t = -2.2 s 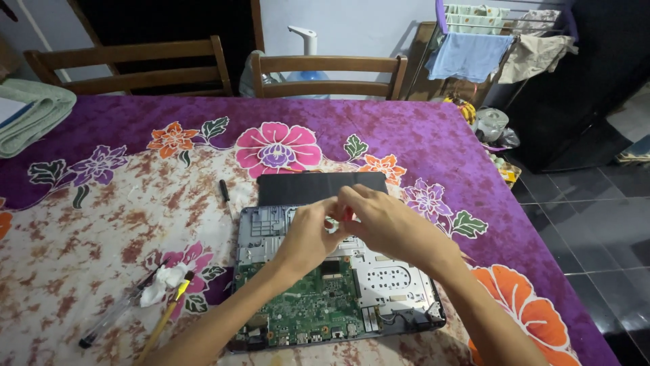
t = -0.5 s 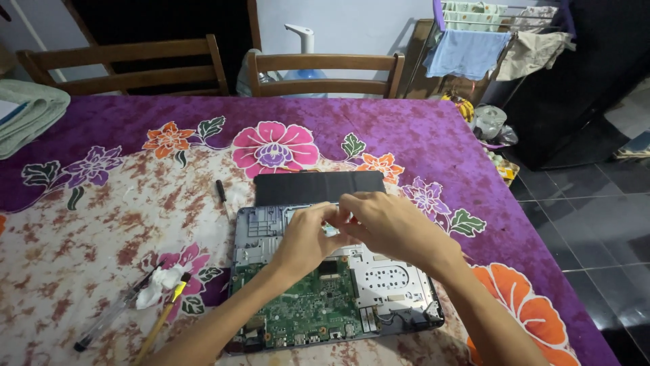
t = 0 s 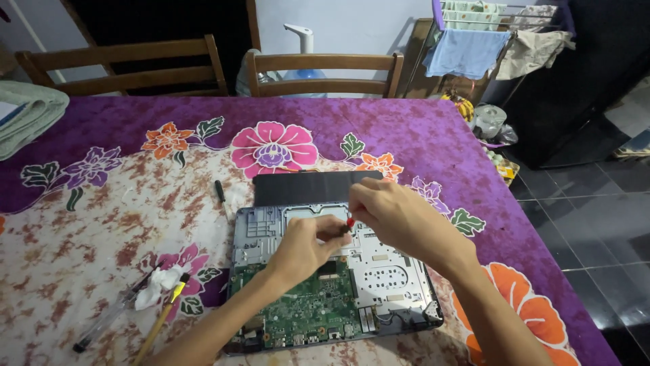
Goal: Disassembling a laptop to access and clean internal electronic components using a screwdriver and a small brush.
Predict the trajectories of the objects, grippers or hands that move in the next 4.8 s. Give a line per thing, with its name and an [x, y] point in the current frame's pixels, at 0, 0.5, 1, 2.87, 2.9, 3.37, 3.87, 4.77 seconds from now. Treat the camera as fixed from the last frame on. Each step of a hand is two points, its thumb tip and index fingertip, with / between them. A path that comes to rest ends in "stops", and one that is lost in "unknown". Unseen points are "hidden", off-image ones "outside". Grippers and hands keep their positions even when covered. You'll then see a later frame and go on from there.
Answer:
red-handled screwdriver: [349, 224] [335, 232] [194, 247] [206, 300] [206, 300] [190, 279] [173, 270] hidden
small yellow brush: [160, 319] [160, 319] hidden [174, 336] [175, 336] [171, 345] outside [385, 227]
left hand: [352, 244]/[352, 236] [333, 240]/[336, 245] [199, 260]/[210, 259] [167, 282]/[185, 286] [164, 281]/[187, 285] [190, 296]/[192, 275] [177, 290]/[189, 280] [284, 255]/[283, 235]
right hand: [354, 213]/[362, 214] [335, 240]/[337, 236] [277, 265]/[264, 246] outside outside outside outside [335, 245]/[342, 235]

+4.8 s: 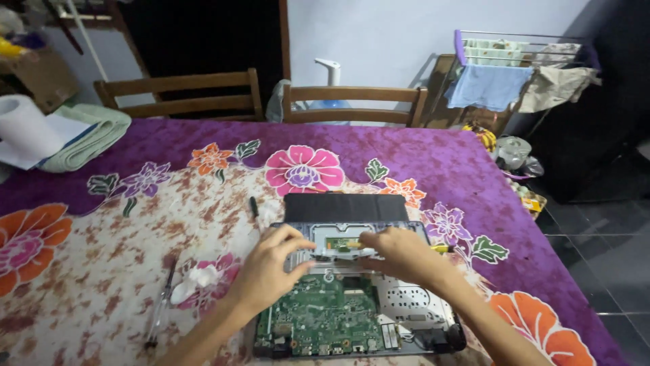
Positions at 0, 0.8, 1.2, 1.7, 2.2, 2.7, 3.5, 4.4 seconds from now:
small yellow brush: [408, 247] [409, 255] [431, 323] [383, 356] outside outside [394, 357] [377, 354]
silver touchpad module with green circuit board: [343, 243] [343, 246] [347, 314] [349, 333] [347, 338] [347, 341] [351, 354] [348, 362]
left hand: [313, 266]/[313, 248] [296, 238]/[306, 230] [307, 292]/[311, 280] [315, 313]/[334, 298] [314, 319]/[326, 310] [316, 320]/[325, 312] [308, 343]/[320, 330] [307, 343]/[329, 325]
right hand: [360, 261]/[367, 251] [380, 249]/[374, 256] [383, 348]/[378, 326] outside outside outside outside [391, 355]/[382, 359]

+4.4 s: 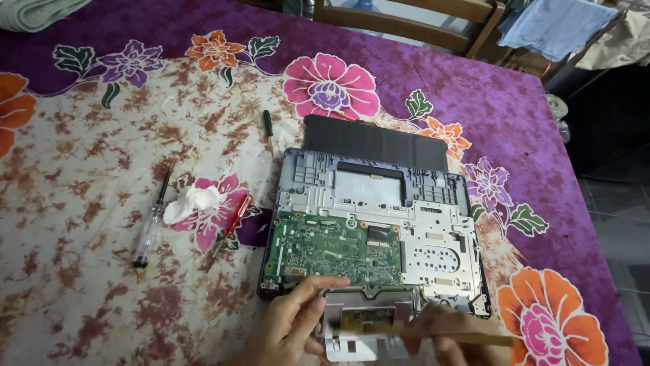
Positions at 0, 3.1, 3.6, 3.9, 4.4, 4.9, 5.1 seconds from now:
small yellow brush: [418, 332] hidden hidden outside outside outside outside

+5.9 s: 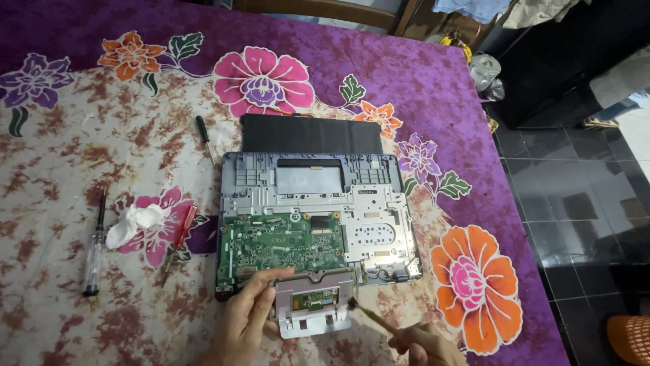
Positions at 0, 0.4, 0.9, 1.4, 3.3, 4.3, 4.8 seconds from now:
small yellow brush: [396, 333] [393, 324] [397, 328] [369, 327] [386, 323] [371, 327] [359, 329]
right hand: [411, 341]/[389, 338] [410, 340]/[394, 345] outside/[389, 335] [372, 354]/[370, 342] [376, 354]/[368, 335] unknown

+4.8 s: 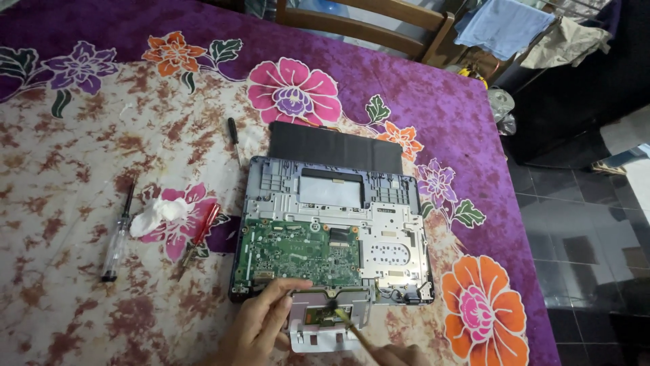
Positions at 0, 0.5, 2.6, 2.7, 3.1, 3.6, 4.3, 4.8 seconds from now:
small yellow brush: [368, 347] [378, 330] [375, 328] [371, 329] [366, 328] [352, 335] [332, 358] [332, 345]
right hand: [476, 310]/[462, 281] [364, 354]/[370, 345] [465, 317]/[446, 289] [388, 348]/[374, 327] [374, 348]/[361, 334] [345, 343]/[342, 346] outside/[322, 350] outside/[326, 349]

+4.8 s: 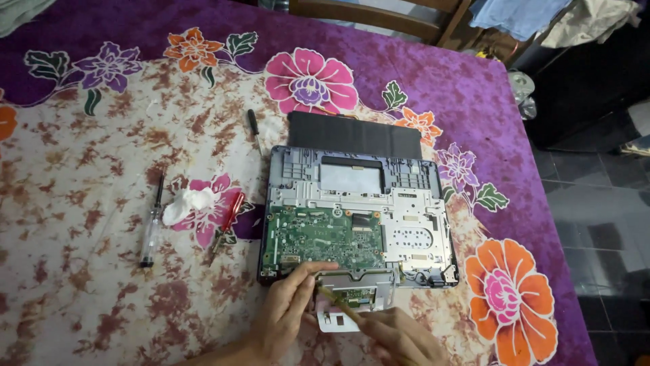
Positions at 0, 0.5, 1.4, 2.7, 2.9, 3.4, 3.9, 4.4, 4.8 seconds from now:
small yellow brush: [361, 322] [361, 342] [370, 355] [382, 335] [377, 332] [378, 320] [371, 320] [380, 319] [401, 318]
right hand: [370, 348]/[355, 326] [366, 348]/[357, 337] outside/[367, 348] [385, 348]/[376, 327] [385, 341]/[373, 328] [379, 333]/[371, 322] [375, 339]/[372, 324] [380, 349]/[377, 321] [419, 325]/[406, 323]

